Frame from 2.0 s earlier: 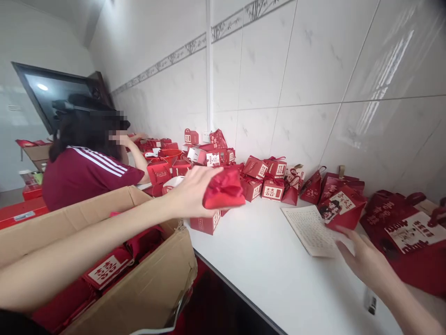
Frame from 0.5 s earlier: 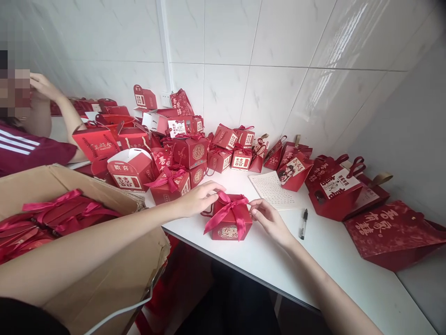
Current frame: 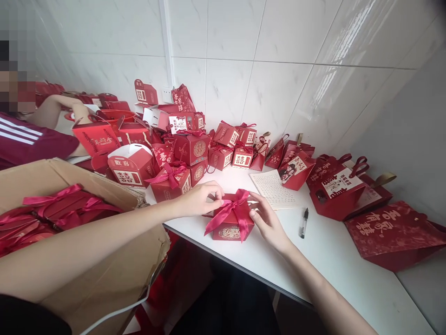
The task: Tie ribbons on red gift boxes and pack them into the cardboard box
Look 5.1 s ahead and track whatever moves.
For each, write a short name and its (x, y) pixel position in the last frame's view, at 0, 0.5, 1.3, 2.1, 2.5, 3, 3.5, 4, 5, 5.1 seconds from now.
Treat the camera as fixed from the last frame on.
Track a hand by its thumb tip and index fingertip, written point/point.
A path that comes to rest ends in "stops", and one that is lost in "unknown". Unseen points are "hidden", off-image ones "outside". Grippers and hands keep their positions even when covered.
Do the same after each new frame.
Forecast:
red gift box with ribbon bow: (231, 219) (230, 222) (230, 224) (227, 225) (228, 224) (224, 228) (232, 223) stops
left hand: (225, 201)/(219, 204) (225, 201)/(218, 206) (222, 204)/(224, 201) (224, 204)/(216, 208) (218, 204)/(213, 208) (225, 205)/(228, 204) (229, 215)/(230, 215) stops
right hand: (251, 210)/(248, 195) (251, 211)/(245, 199) (250, 215)/(249, 216) (251, 209)/(252, 218) (252, 208)/(253, 209) (235, 231)/(232, 227) (208, 239)/(204, 236) (206, 243)/(201, 242) (204, 252)/(204, 258) (201, 254)/(201, 257)

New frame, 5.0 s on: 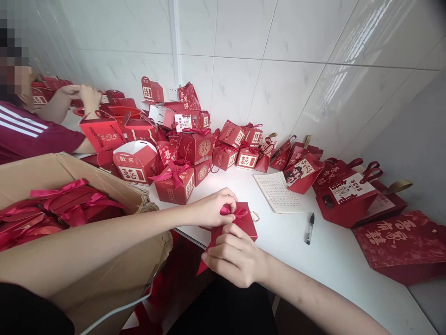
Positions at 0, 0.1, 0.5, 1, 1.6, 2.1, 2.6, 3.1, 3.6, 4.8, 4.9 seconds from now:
left hand: (231, 217)/(232, 216) (232, 217)/(232, 215) (234, 217)/(232, 215) (233, 214)/(232, 214) (227, 187)/(213, 197) (224, 202)/(215, 207) (226, 195)/(211, 204) (222, 198)/(227, 198) (231, 202)/(229, 202) (233, 206)/(231, 204) (234, 206)/(231, 204)
right hand: (207, 253)/(207, 259) (205, 255)/(204, 258) (241, 232)/(244, 240) (261, 236)/(250, 245) (243, 208)/(252, 207) (242, 207)/(253, 215) (240, 204)/(250, 211) (243, 203)/(253, 210) (232, 226)/(228, 223) (236, 226)/(229, 231) (236, 227)/(229, 231)

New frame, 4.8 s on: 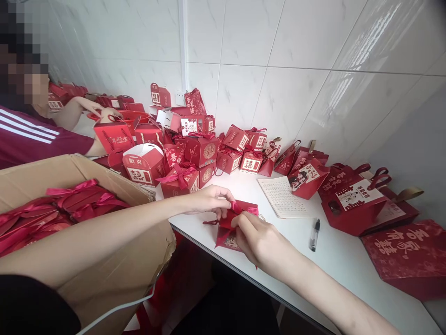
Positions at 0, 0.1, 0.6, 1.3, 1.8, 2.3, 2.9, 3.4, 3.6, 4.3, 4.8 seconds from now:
red gift box with ribbon bow: (233, 227) (234, 228) (232, 226) (232, 227) (233, 224) (234, 224) (233, 228) (234, 227) (233, 226) (233, 226) (239, 220)
left hand: (236, 210)/(234, 208) (237, 210)/(234, 207) (239, 208)/(234, 205) (241, 209)/(235, 210) (235, 211)/(232, 209) (239, 215)/(238, 215) (237, 212)/(239, 213) (235, 195)/(226, 198) (234, 194)/(214, 204) (229, 198)/(218, 205) (227, 200)/(223, 206)
right hand: (239, 230)/(233, 235) (239, 231)/(232, 235) (245, 241)/(242, 250) (243, 242)/(240, 252) (235, 238)/(233, 247) (226, 245)/(222, 247) (262, 234)/(251, 248) (253, 199)/(267, 219) (244, 203)/(259, 219) (246, 207)/(256, 219) (255, 204)/(261, 215)

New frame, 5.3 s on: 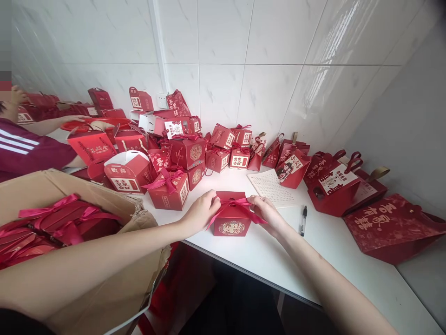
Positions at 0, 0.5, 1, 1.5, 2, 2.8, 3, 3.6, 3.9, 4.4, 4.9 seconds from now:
red gift box with ribbon bow: (231, 215) (233, 215) (228, 221) (227, 224) (227, 225) (233, 226) (232, 224) (230, 225) (229, 222) (232, 218) (232, 218)
left hand: (218, 199)/(213, 206) (220, 202)/(216, 207) (230, 210)/(230, 211) (231, 211)/(230, 214) (229, 214)/(230, 216) (229, 214)/(230, 214) (229, 214)/(229, 214) (223, 196)/(211, 205) (220, 197)/(211, 207) stops
right hand: (249, 198)/(252, 204) (231, 223)/(226, 223) (227, 232)/(224, 236) (229, 235)/(223, 238) (227, 239)/(223, 241) (243, 204)/(247, 213) (240, 210)/(246, 217) (240, 202)/(247, 214) (242, 199)/(247, 212) (246, 197)/(249, 208) (249, 197)/(251, 204)

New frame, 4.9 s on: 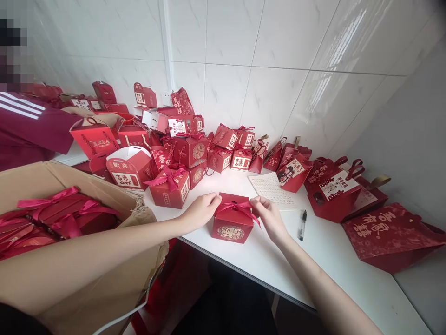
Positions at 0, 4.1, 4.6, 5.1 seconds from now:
red gift box with ribbon bow: (233, 220) hidden outside hidden
black and clear pen: (302, 224) (302, 224) (302, 224) (288, 214)

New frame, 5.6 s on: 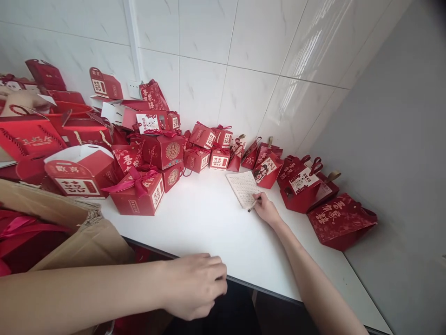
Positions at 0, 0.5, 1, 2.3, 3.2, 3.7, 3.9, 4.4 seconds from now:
red gift box with ribbon bow: (163, 150) (163, 150) (163, 150) (163, 150) (163, 150) (163, 151) (161, 150) (174, 154)
black and clear pen: (254, 205) (236, 226) (247, 221) (243, 219) (236, 233) (265, 221) (265, 220) (271, 225)
notepad with handwriting: (245, 188) (214, 204) (213, 209) stops
left hand: (212, 307)/(220, 299) (202, 275)/(217, 237) (192, 276)/(217, 237) (192, 272)/(219, 241) (204, 262)/(212, 240) (167, 152)/(141, 130) (167, 149)/(142, 131) (176, 159)/(153, 124)
right hand: (254, 203)/(254, 199) (222, 217)/(225, 221) (221, 217)/(229, 220) (220, 223)/(230, 230) (223, 223)/(225, 219) (268, 212)/(257, 207) (271, 215)/(257, 209) (259, 197)/(254, 194)

